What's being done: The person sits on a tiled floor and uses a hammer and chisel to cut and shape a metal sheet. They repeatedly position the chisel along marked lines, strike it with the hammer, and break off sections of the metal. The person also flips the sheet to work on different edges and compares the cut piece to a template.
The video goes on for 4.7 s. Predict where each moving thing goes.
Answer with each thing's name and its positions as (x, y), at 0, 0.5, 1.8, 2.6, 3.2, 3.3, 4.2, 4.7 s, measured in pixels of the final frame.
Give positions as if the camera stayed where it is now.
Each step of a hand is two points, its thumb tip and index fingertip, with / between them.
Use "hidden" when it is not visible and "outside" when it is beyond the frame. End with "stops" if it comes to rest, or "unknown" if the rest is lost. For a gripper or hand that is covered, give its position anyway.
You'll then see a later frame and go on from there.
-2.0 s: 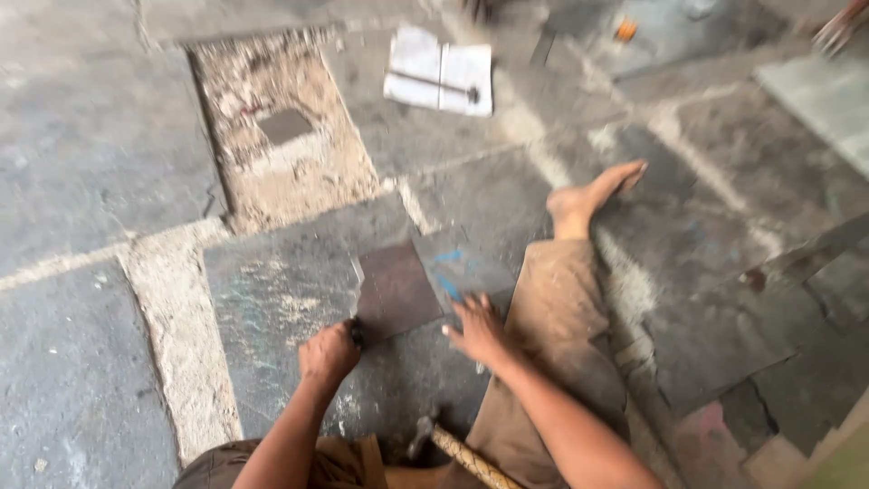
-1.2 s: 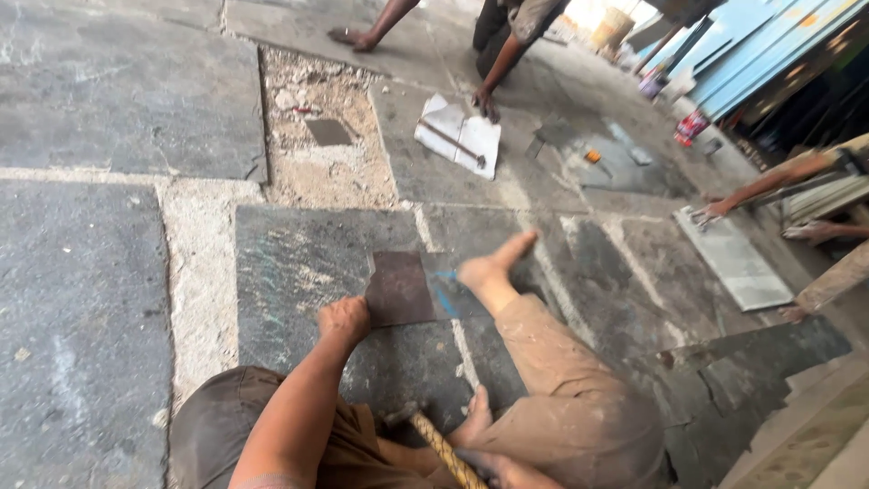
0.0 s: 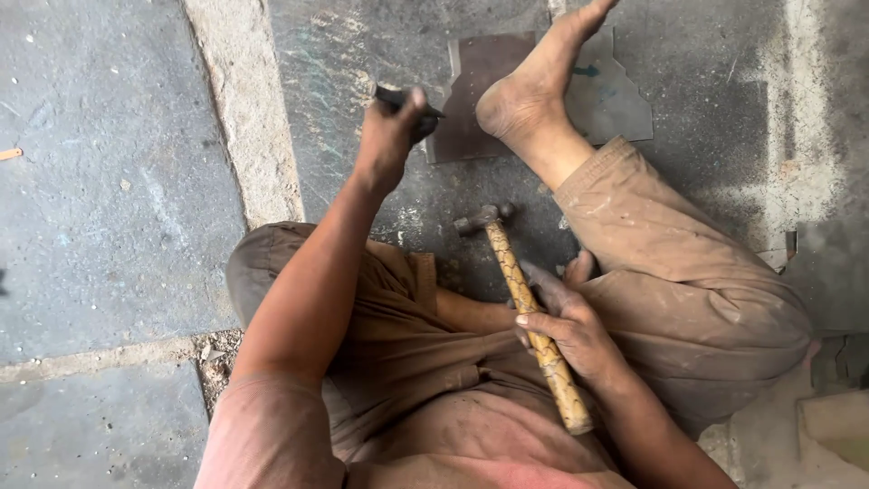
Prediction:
ball-peen hammer with yellow patterned handle: (527, 302) (527, 311) (591, 178) (574, 192) (634, 171) (670, 172) (569, 190) (595, 163)
dark steel chisel punch: (405, 105) (461, 146) (482, 141) (458, 110) (459, 111) (460, 111) (453, 102) (463, 92)
left hand: (414, 90)/(421, 102) (472, 148)/(468, 140) (463, 160)/(469, 127) (464, 120)/(455, 88) (466, 123)/(457, 88) (467, 123)/(457, 87) (463, 111)/(460, 100) (469, 104)/(462, 90)
right hand: (522, 318)/(517, 265) (518, 330)/(511, 283) (570, 261)/(595, 226) (562, 257)/(588, 196) (592, 257)/(640, 195) (604, 259)/(666, 196) (565, 247)/(588, 188) (575, 241)/(605, 178)

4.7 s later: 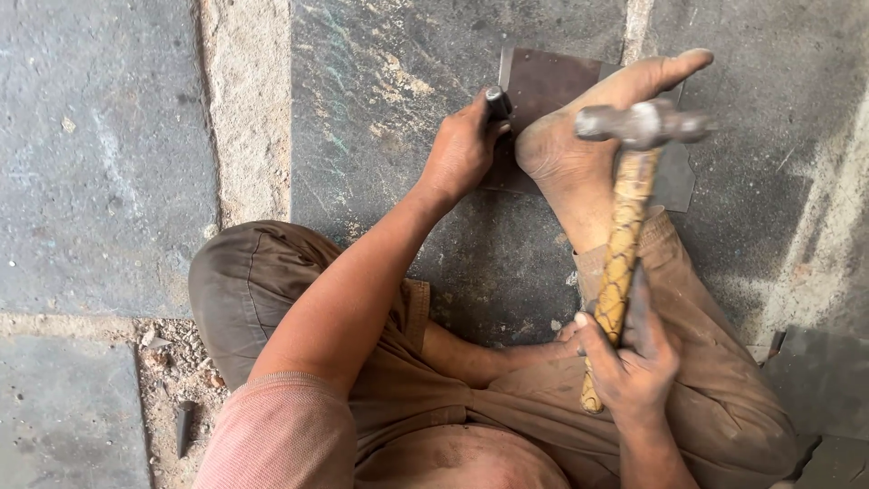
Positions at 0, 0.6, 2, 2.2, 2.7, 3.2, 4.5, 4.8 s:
ball-peen hammer with yellow patterned handle: (625, 238) (789, 322) (792, 298) (594, 204) (620, 202) (732, 204) (713, 199) (735, 221)
dark steel chisel punch: (497, 106) (508, 114) (510, 110) (521, 120) (504, 86) (510, 93) (507, 81) (527, 93)
left hand: (501, 121)/(497, 103) (505, 127)/(509, 97) (508, 126)/(502, 93) (494, 139)/(510, 96) (509, 99)/(504, 85) (512, 107)/(503, 73) (512, 96)/(508, 80) (508, 109)/(514, 75)
right hand: (583, 319)/(634, 264) (688, 337)/(807, 296) (660, 319)/(717, 288) (593, 285)/(626, 229) (598, 278)/(640, 224) (642, 289)/(698, 241) (635, 285)/(691, 238) (631, 283)/(674, 260)

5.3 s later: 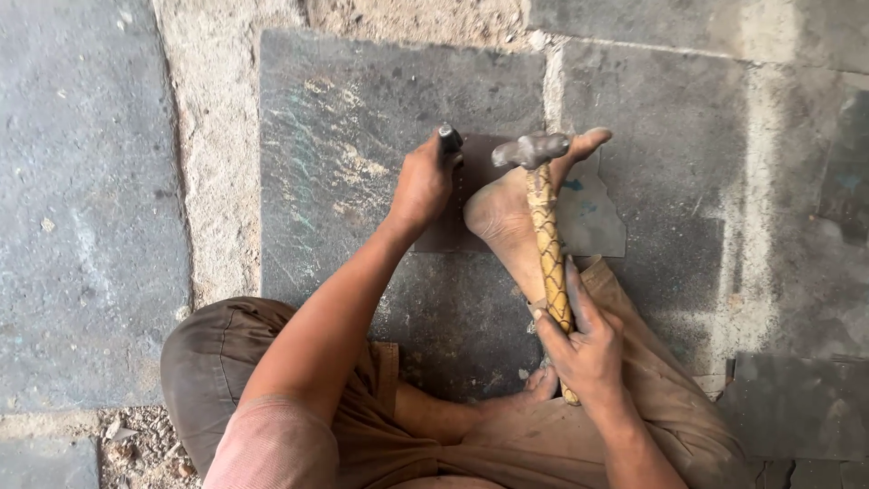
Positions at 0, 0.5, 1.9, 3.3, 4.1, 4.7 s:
ball-peen hammer with yellow patterned handle: (549, 251) (600, 239) (574, 210) (416, 327) (408, 374) (411, 379)
dark steel chisel punch: (448, 141) (456, 151) (454, 115) (285, 82) (334, 183) (374, 178)
left hand: (452, 152)/(450, 143) (450, 161)/(451, 131) (455, 130)/(450, 100) (330, 102)/(327, 85) (360, 162)/(364, 195) (391, 177)/(387, 178)
right hand: (541, 313)/(571, 259) (561, 321)/(583, 295) (566, 304)/(582, 265) (462, 400)/(466, 341) (453, 472)/(453, 417) (494, 347)/(509, 299)

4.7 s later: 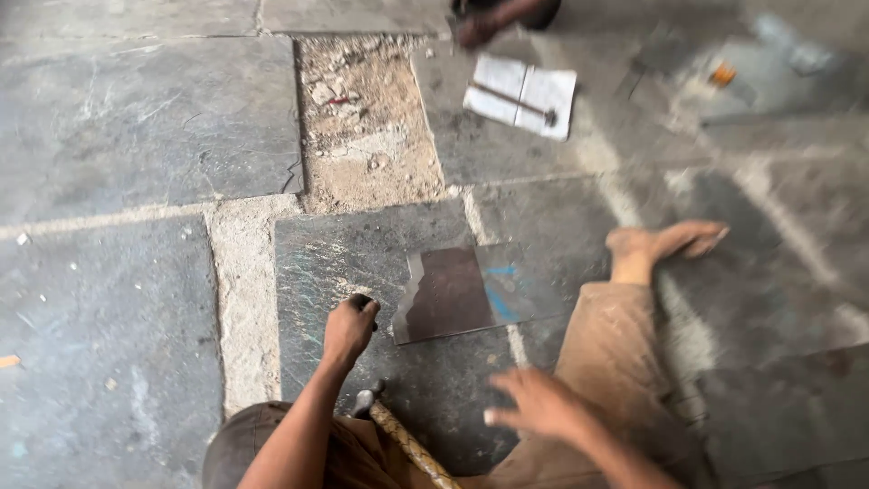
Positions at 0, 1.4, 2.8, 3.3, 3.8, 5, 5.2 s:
ball-peen hammer with yellow patterned handle: (405, 439) (405, 439) (405, 439) (405, 439) (405, 439) (432, 458) (436, 455)
dark steel chisel punch: (363, 306) (362, 338) (338, 324) (320, 339) (343, 337) (341, 328) (346, 326)
grey metal sheet with blue marks: (494, 288) (484, 295) (457, 317) (445, 327) (437, 325) (444, 323) (444, 323)
left hand: (374, 300)/(373, 305) (389, 346)/(371, 341) (371, 333)/(348, 331) (304, 297)/(309, 313) (363, 329)/(347, 350) (354, 326)/(336, 333) (349, 324)/(335, 332)
right hand: (489, 419)/(491, 378) (516, 306)/(555, 306) (503, 316)/(525, 312) (500, 304)/(514, 302) (490, 305)/(501, 309) outside/(435, 434) outside/(439, 438)

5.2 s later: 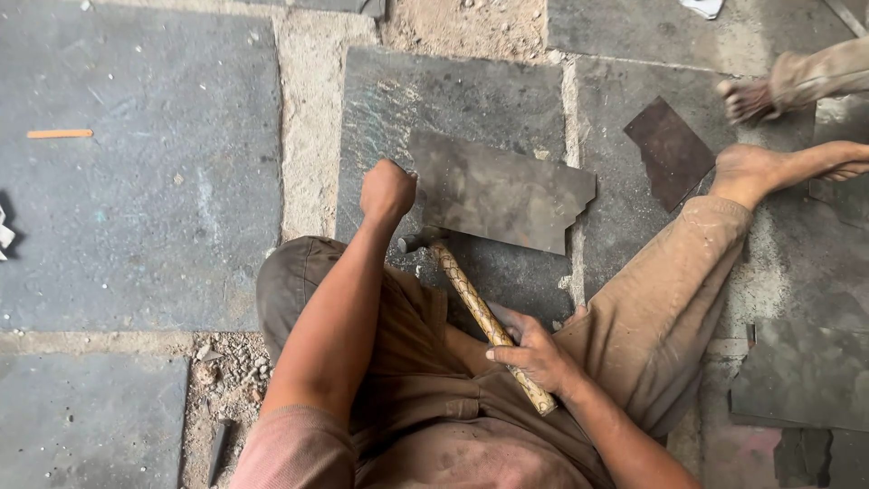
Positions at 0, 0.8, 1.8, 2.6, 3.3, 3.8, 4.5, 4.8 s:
ball-peen hammer with yellow patterned handle: (482, 315) (591, 197) (515, 200) (523, 223) (524, 237) (522, 248) stops
dark steel chisel punch: (410, 177) (431, 174) hidden hidden hidden hidden hidden hidden
left hand: (413, 177)/(396, 182) (440, 181)/(435, 179) (420, 220)/(446, 207) (416, 229)/(440, 212) (408, 217)/(433, 216) (403, 215)/(425, 214) (402, 216)/(440, 207) (399, 218)/(437, 207)
right hand: (490, 355)/(482, 304) (535, 258)/(543, 249) (523, 246)/(536, 218) (521, 258)/(531, 228) (520, 267)/(530, 242) (519, 277)/(531, 255) (521, 277)/(534, 266) (521, 282)/(534, 268)

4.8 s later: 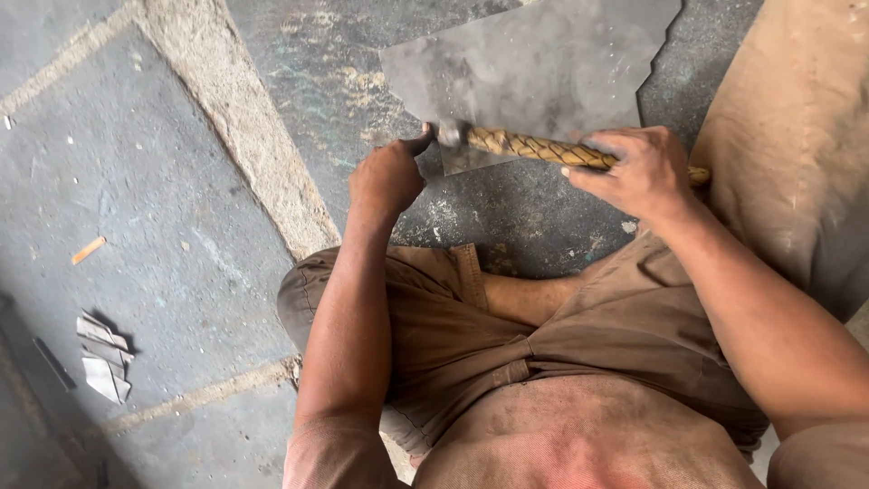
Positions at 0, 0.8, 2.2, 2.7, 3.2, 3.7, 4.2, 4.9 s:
ball-peen hammer with yellow patterned handle: (554, 151) (573, 145) (570, 119) (579, 80) (561, 104) (590, 84) (714, 126) (538, 94)
dark steel chisel punch: hidden hidden (370, 73) (398, 85) (405, 86) (406, 82) (415, 75) (413, 79)
grey metal sheet with blue marks: (530, 79) (528, 65) (509, 51) stops
left hand: (396, 168)/(434, 130) (426, 176)/(429, 138) (376, 74)/(359, 60) (417, 87)/(404, 70) (420, 92)/(398, 67) (422, 88)/(395, 61) (426, 88)/(409, 59) (427, 92)/(407, 64)
right hand: (571, 174)/(586, 144) (587, 155)/(605, 113) (575, 139)/(599, 113) (567, 133)/(595, 138) (557, 153)/(586, 154) (580, 153)/(587, 133) (639, 179)/(635, 132) (564, 148)/(584, 100)

